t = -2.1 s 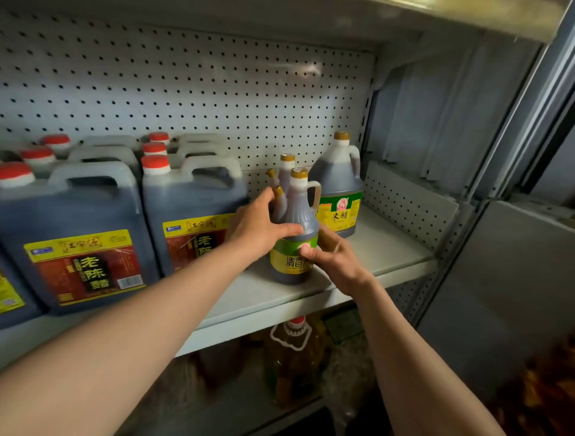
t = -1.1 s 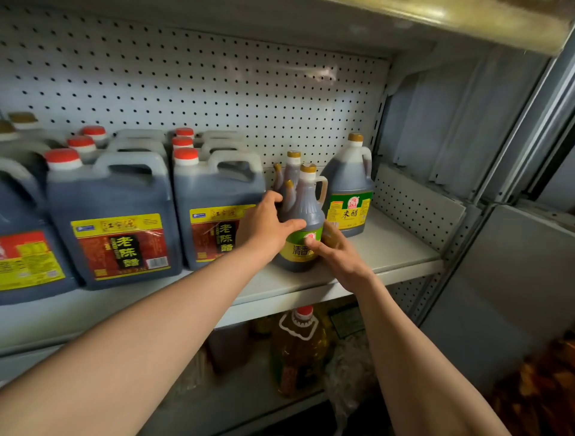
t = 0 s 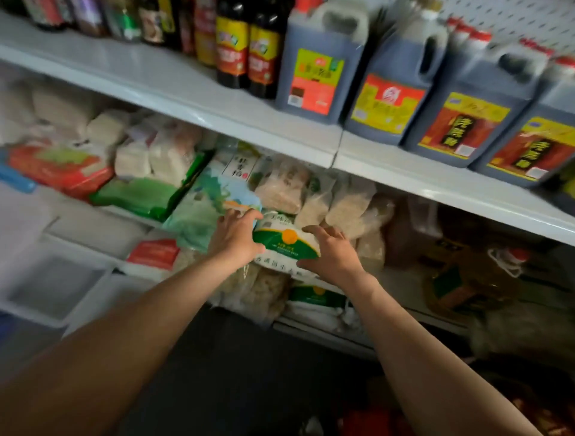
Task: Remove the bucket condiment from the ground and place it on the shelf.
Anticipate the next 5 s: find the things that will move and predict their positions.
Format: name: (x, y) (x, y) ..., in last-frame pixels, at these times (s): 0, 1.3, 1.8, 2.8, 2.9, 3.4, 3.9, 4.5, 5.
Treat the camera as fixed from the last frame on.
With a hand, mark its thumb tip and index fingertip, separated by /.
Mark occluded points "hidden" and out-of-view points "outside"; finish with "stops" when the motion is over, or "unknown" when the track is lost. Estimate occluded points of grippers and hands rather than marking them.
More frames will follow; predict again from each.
small spouted vinegar bottle: hidden (244, 430) outside (254, 398) (255, 388) (287, 299) (441, 201) outside outside
left hand: (264, 249)/(261, 218) outside/(241, 425) outside (250, 367)/(246, 384) (251, 354)/(246, 372) (297, 276)/(290, 270) (486, 168)/(454, 154) outside outside
right hand: (297, 264)/(305, 229) outside outside (257, 360)/(259, 380) (258, 348)/(262, 367) (303, 259)/(301, 269) (500, 122)/(472, 150) outside outside

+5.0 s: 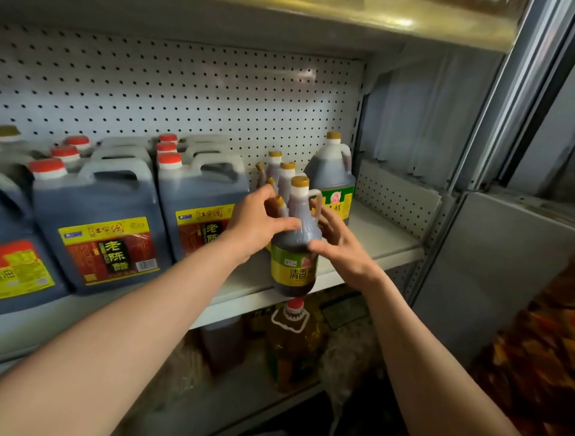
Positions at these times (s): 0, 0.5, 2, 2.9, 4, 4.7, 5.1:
small spouted vinegar bottle: (287, 183) (287, 183) hidden (263, 157) (262, 160) hidden hidden
small spouted vinegar bottle: (296, 245) (292, 235) (272, 205) stops
left hand: (301, 223)/(283, 209) (296, 216)/(277, 202) (276, 175)/(276, 154) (266, 136)/(266, 136) (275, 124)/(270, 145) (280, 160)/(278, 151) (279, 162)/(276, 153)
right hand: (302, 246)/(307, 210) (293, 267)/(298, 233) (269, 231)/(279, 209) (289, 132)/(277, 140) (277, 134)/(257, 154) (281, 204)/(282, 183) (271, 227)/(283, 190)

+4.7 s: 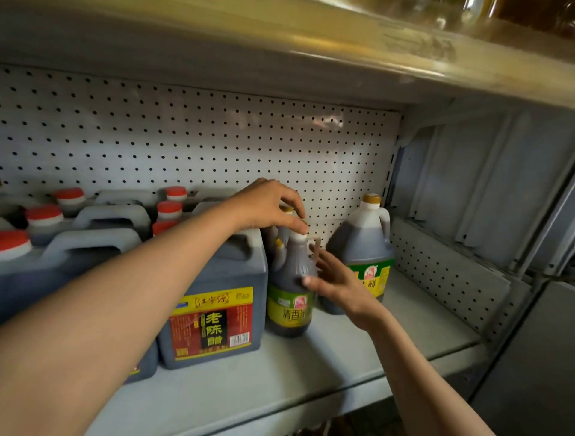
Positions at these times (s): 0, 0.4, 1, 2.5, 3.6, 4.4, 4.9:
small spouted vinegar bottle: (292, 288) (292, 286) (293, 272) stops
left hand: (306, 232)/(305, 218) (305, 233)/(302, 221) (307, 245)/(301, 206) outside unknown
right hand: (304, 283)/(305, 254) (289, 314)/(306, 260) (295, 329)/(320, 287) outside unknown

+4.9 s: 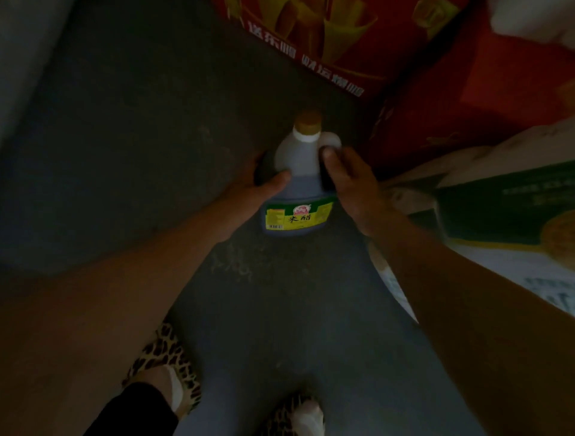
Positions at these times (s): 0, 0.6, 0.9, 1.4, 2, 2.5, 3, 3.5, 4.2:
large gold-capped rice vinegar jug: (299, 182) (280, 253) (246, 292) hidden hidden hidden hidden hidden hidden
left hand: (296, 175)/(280, 150) (262, 200)/(257, 210) (218, 187)/(226, 217) unknown
right hand: (328, 152)/(321, 155) (314, 198)/(304, 222) (269, 272)/(283, 246) unknown

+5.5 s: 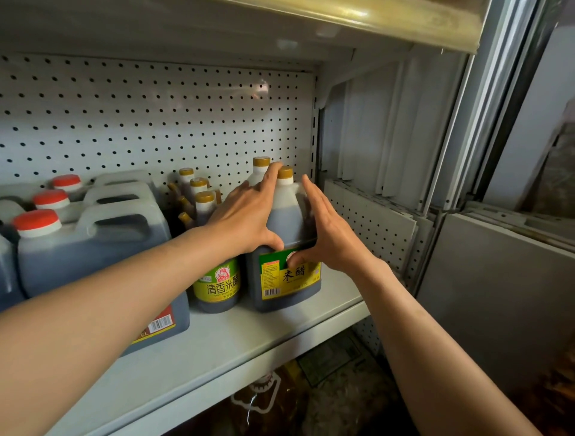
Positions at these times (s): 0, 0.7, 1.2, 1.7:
large gold-capped rice vinegar jug: (285, 245) (274, 233) (266, 224) (261, 219)
large gold-capped rice vinegar jug: (257, 178) (247, 172) (239, 168) (234, 164)
left hand: (283, 249)/(278, 162) (270, 235)/(261, 159) (257, 223)/(250, 158) (252, 219)/(245, 156)
right hand: (288, 265)/(305, 178) (274, 250)/(296, 176) (265, 240)/(286, 173) (259, 233)/(280, 170)

